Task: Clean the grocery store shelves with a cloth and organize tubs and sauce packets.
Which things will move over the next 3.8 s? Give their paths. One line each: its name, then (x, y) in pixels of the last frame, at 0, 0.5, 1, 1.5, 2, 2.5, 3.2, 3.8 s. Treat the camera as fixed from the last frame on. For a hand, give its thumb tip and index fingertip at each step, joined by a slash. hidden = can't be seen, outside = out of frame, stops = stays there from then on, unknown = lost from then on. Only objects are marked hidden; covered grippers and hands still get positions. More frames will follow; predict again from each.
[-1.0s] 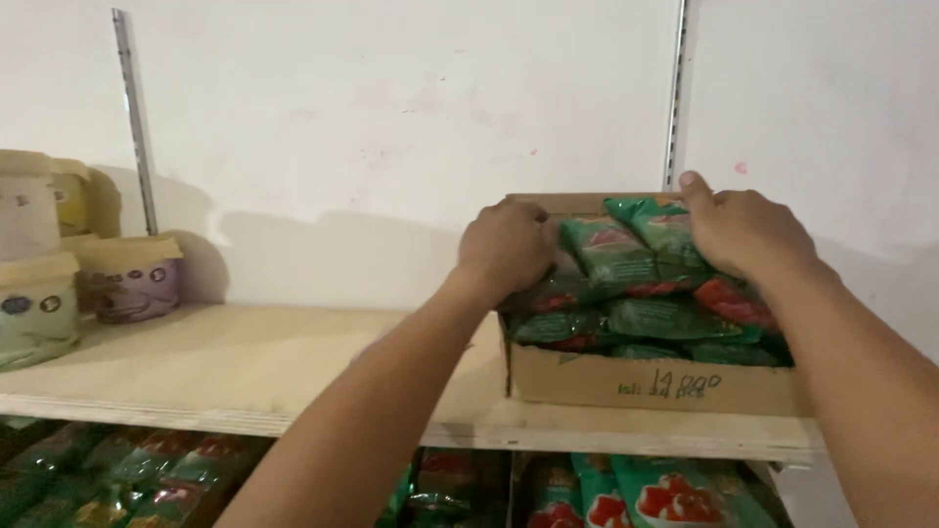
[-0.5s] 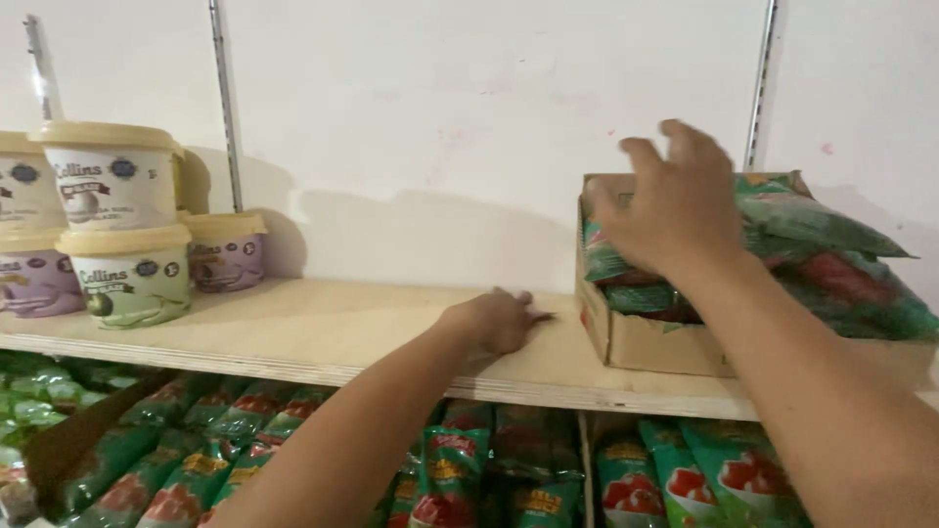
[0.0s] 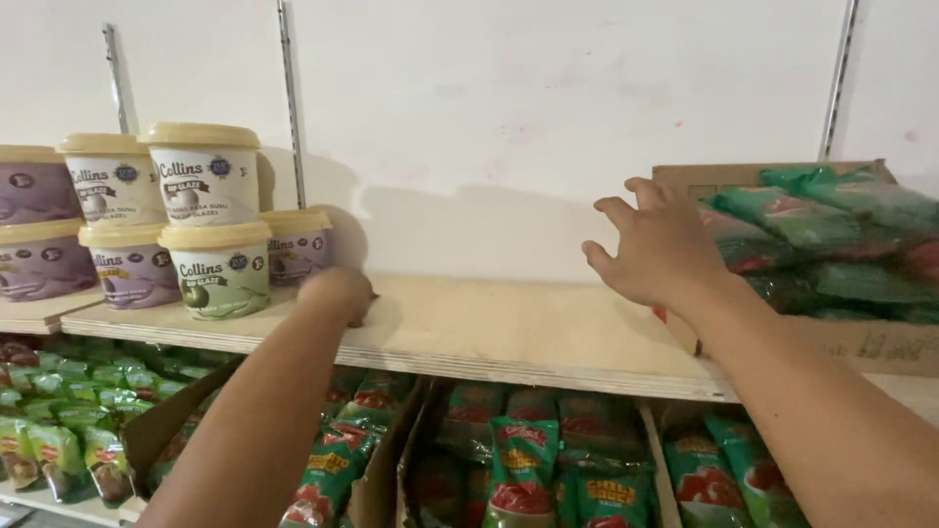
pinkish-purple cloth: (364, 304) (543, 348) (474, 306) (475, 309) (466, 306) (466, 307) (461, 308) (346, 329)
left hand: (365, 309)/(361, 302) (517, 285)/(517, 314) (452, 258)/(458, 229) (494, 309)/(474, 299) (484, 305)/(474, 297) (477, 304)/(448, 302) (473, 305)/(448, 299) (284, 451)/(279, 336)
right hand: (591, 248)/(605, 206) (533, 268)/(544, 237) (526, 299)/(562, 255) (516, 321)/(567, 270) (516, 317)/(561, 277) (520, 318)/(561, 286) (527, 305)/(554, 300) (812, 417)/(802, 325)

